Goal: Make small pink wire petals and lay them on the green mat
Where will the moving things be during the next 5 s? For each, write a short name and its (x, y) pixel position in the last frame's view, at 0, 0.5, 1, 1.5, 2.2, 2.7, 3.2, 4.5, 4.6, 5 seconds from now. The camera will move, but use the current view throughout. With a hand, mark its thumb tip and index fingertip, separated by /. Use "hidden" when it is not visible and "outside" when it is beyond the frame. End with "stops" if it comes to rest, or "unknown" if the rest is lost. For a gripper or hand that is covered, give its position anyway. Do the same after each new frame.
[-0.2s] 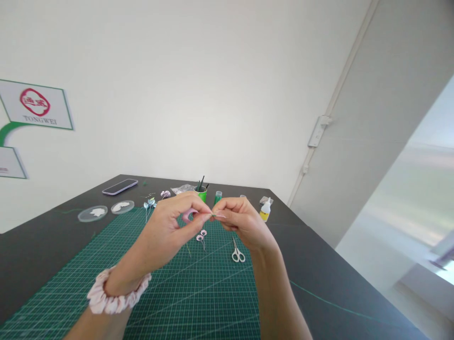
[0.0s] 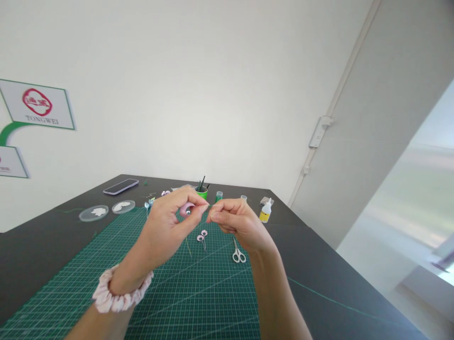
pink petal sprig on a thread-wrapped wire stem: (191, 208) (188, 204) (191, 210) (193, 217) (182, 203) (192, 209) (192, 215) (194, 212) (195, 217) (197, 232)
left hand: (201, 204)/(205, 213) (200, 200)/(202, 207) (203, 205)/(205, 217) (206, 216)/(207, 227) (193, 200)/(198, 208) (204, 205)/(206, 215) (206, 212)/(207, 223) (207, 206)/(208, 218) (209, 210)/(208, 223) (211, 227)/(213, 239)
right hand: (209, 214)/(209, 224) (207, 211)/(209, 225) (216, 208)/(207, 216) (216, 211)/(216, 221) (198, 212)/(201, 225) (217, 207)/(213, 218) (218, 210)/(219, 221) (218, 207)/(212, 219) (220, 209)/(216, 220) (219, 227)/(222, 237)

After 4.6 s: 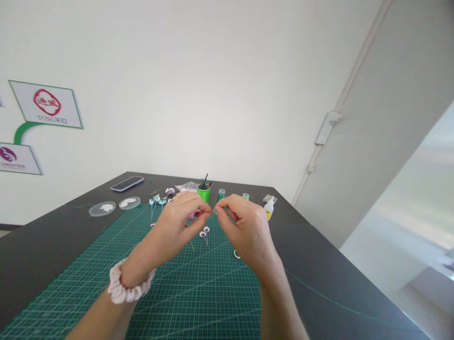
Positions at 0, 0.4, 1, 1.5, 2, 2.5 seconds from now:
pink petal sprig on a thread-wrapped wire stem: (195, 215) (197, 230) (196, 256) (192, 304) (200, 314) outside
left hand: (209, 209)/(208, 221) (210, 226)/(212, 237) (213, 248)/(217, 259) (219, 300)/(213, 312) (218, 303)/(217, 322) outside
right hand: (219, 208)/(215, 219) (217, 226)/(221, 235) (223, 255)/(221, 254) (228, 301)/(230, 300) (225, 322)/(243, 318) outside

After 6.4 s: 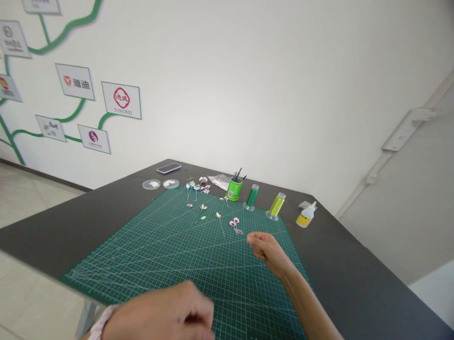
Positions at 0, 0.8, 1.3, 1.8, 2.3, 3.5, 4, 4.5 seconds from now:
pink petal sprig on a thread-wrapped wire stem: hidden (247, 240) (245, 242) (243, 240) (242, 238) (245, 232) (252, 212) (254, 203)
left hand: (213, 339)/outside (248, 243)/(251, 241) (249, 242)/(249, 246) (247, 241)/(248, 246) (247, 240)/(246, 247) (252, 232)/(250, 240) (259, 210)/(258, 216) (261, 201)/(260, 208)
right hand: (246, 237)/(250, 244) (250, 242)/(254, 249) (252, 245)/(253, 250) (250, 245)/(252, 250) (248, 244)/(252, 249) (260, 232)/(262, 239) (267, 216)/(264, 224) (274, 208)/(275, 217)

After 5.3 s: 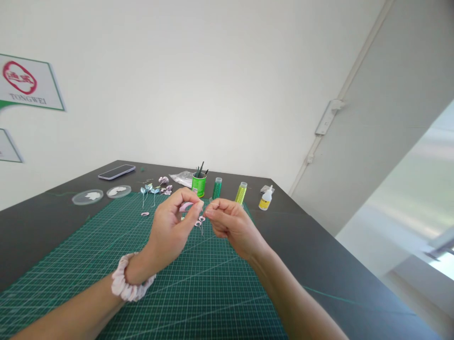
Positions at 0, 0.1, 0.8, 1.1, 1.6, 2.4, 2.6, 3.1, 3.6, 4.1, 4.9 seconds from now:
pink petal sprig on a thread-wrapped wire stem: (188, 205) (186, 207) (196, 216) (195, 214) (186, 209) (198, 216) (194, 213) (189, 208) (189, 207) (188, 206) (194, 215)
left hand: (199, 203)/(198, 210) (195, 203)/(196, 209) (207, 212)/(205, 221) (207, 213)/(205, 222) (195, 204)/(196, 212) (211, 215)/(209, 224) (207, 213)/(204, 222) (204, 205)/(205, 215) (207, 204)/(203, 211) (207, 204)/(204, 212) (214, 213)/(214, 216)
right hand: (205, 210)/(210, 217) (200, 215)/(207, 224) (225, 204)/(226, 214) (216, 207)/(219, 217) (203, 217)/(206, 229) (222, 210)/(225, 222) (215, 212)/(221, 222) (206, 217)/(210, 229) (219, 219)/(212, 201) (206, 216)/(204, 205) (214, 212)/(214, 222)

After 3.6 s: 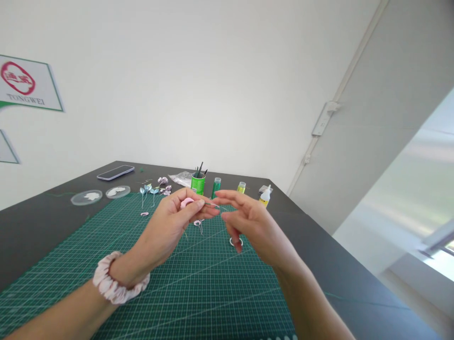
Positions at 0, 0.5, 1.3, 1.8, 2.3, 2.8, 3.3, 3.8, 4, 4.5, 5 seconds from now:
pink petal sprig on a thread-wrapped wire stem: (191, 202) (190, 202) (196, 209) (194, 211) (194, 208) (195, 207) (193, 204) (191, 204) (189, 203) (188, 205) (193, 211)
left hand: (208, 200)/(205, 206) (208, 199)/(205, 207) (215, 207)/(215, 210) (211, 206)/(210, 219) (213, 206)/(209, 217) (210, 204)/(207, 215) (209, 200)/(208, 209) (206, 199)/(206, 208) (205, 202)/(201, 209) (206, 203)/(202, 212) (210, 210)/(206, 217)
right hand: (219, 214)/(212, 197) (207, 211)/(205, 201) (215, 207)/(215, 217) (213, 209)/(214, 218) (213, 208)/(213, 216) (211, 205)/(212, 211) (214, 206)/(214, 195) (217, 203)/(219, 205) (218, 204)/(220, 209) (218, 205)/(219, 210) (217, 209)/(219, 216)

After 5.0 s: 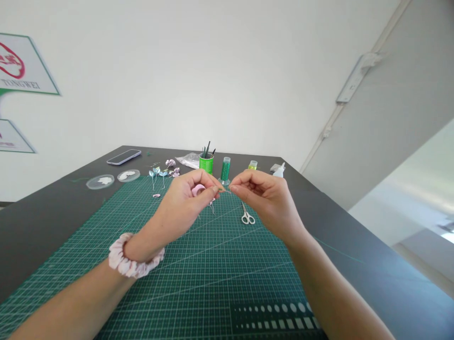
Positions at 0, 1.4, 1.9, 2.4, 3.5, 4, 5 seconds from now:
left hand: (220, 188)/(216, 196) (219, 186)/(217, 193) (223, 191)/(222, 200) (224, 193)/(222, 204) (216, 183)/(216, 192) (211, 180)/(210, 188) (213, 187)/(216, 194)
right hand: (229, 187)/(231, 194) (224, 182)/(225, 189) (226, 179)/(228, 186) (222, 184)/(224, 190) (215, 182)/(218, 188) (210, 189)/(216, 199) (229, 182)/(225, 189)

